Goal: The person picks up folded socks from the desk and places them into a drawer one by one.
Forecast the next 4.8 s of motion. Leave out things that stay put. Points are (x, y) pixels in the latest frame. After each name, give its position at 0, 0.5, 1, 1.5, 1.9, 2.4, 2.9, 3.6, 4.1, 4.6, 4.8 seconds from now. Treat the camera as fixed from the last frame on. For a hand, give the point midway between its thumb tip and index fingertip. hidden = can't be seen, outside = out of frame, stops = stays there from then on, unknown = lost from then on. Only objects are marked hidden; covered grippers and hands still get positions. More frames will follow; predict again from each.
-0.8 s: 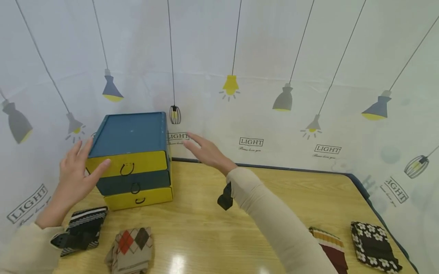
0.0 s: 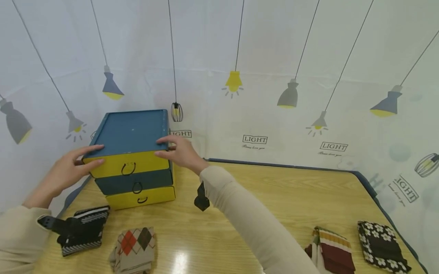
blue and yellow three-drawer organizer: (131, 155) (132, 154) (140, 159) (171, 164) (200, 166) (226, 166) (244, 163) (248, 159) stops
yellow drawer with loop handle: (128, 164) (129, 163) (138, 168) (171, 174) (199, 177) (225, 176) (243, 173) (248, 168) stops
blue drawer with loop handle: (135, 183) (136, 182) (144, 187) (174, 194) (202, 198) (227, 197) (245, 192) (252, 188) (253, 190) (262, 192) (262, 192)
left hand: (110, 152) (110, 153) (117, 157) (149, 163) (177, 166) (203, 163) (222, 158) (227, 155) (226, 155) (224, 149) (233, 163)
right hand: (160, 148) (161, 150) (170, 154) (201, 161) (230, 165) (255, 167) (272, 164) (276, 160) (271, 158) stops

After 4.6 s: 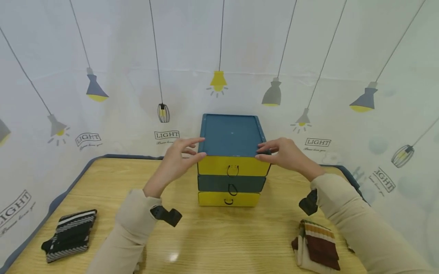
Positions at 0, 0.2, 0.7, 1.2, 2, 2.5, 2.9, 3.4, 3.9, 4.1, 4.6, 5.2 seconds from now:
yellow drawer with loop handle: (233, 166) (233, 166) (233, 166) (234, 166) (237, 184) (238, 199) stops
left hand: (208, 148) (218, 161) (235, 176) (236, 179) (239, 210) (241, 237) (223, 235) (125, 205) (94, 200) (95, 206) (88, 210) (81, 215)

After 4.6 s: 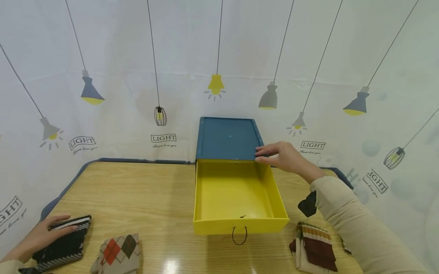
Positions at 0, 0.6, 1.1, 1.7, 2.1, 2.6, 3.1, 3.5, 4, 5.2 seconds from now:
black socks with white stripes: (64, 243) (61, 245) (62, 244) (108, 195) (162, 175) (228, 173) (249, 192) (256, 190) (256, 198) (255, 198)
left hand: (81, 215) (74, 221) (73, 216) (110, 172) (159, 153) (231, 150) (257, 173) (260, 169) (260, 180) (159, 201)

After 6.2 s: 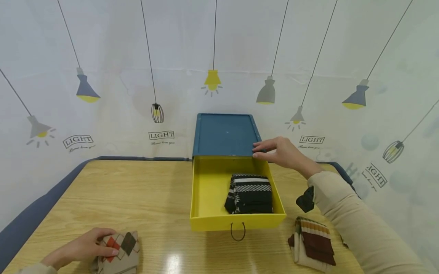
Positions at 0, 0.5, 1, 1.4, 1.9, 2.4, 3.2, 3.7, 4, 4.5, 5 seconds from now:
beige argyle socks: (119, 253) (119, 254) (129, 240) (139, 224) (182, 185) (223, 175) (227, 190) (224, 191) stops

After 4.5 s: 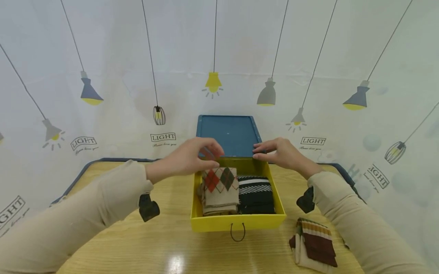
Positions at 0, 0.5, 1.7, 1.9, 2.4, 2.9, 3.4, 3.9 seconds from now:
yellow drawer with loop handle: (237, 217) (237, 217) (237, 216) (237, 216) (237, 202) (234, 188) (232, 174) (230, 165)
left hand: (221, 160) (225, 193) (242, 237) (242, 237) (241, 220) (239, 202) (236, 186) (235, 174)

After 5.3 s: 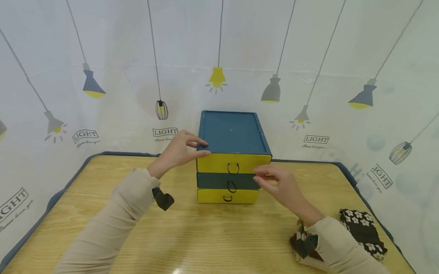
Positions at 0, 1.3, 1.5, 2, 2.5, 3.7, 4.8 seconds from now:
blue drawer with loop handle: (230, 181) (231, 199) (232, 206) (232, 211) stops
maroon and cream socks with mustard stripes: (304, 245) (304, 245) (304, 245) (304, 245) (304, 245) (315, 243) (315, 244)
right hand: (253, 174) (233, 229) (233, 243) (234, 255) (266, 235) (307, 219) (308, 219)

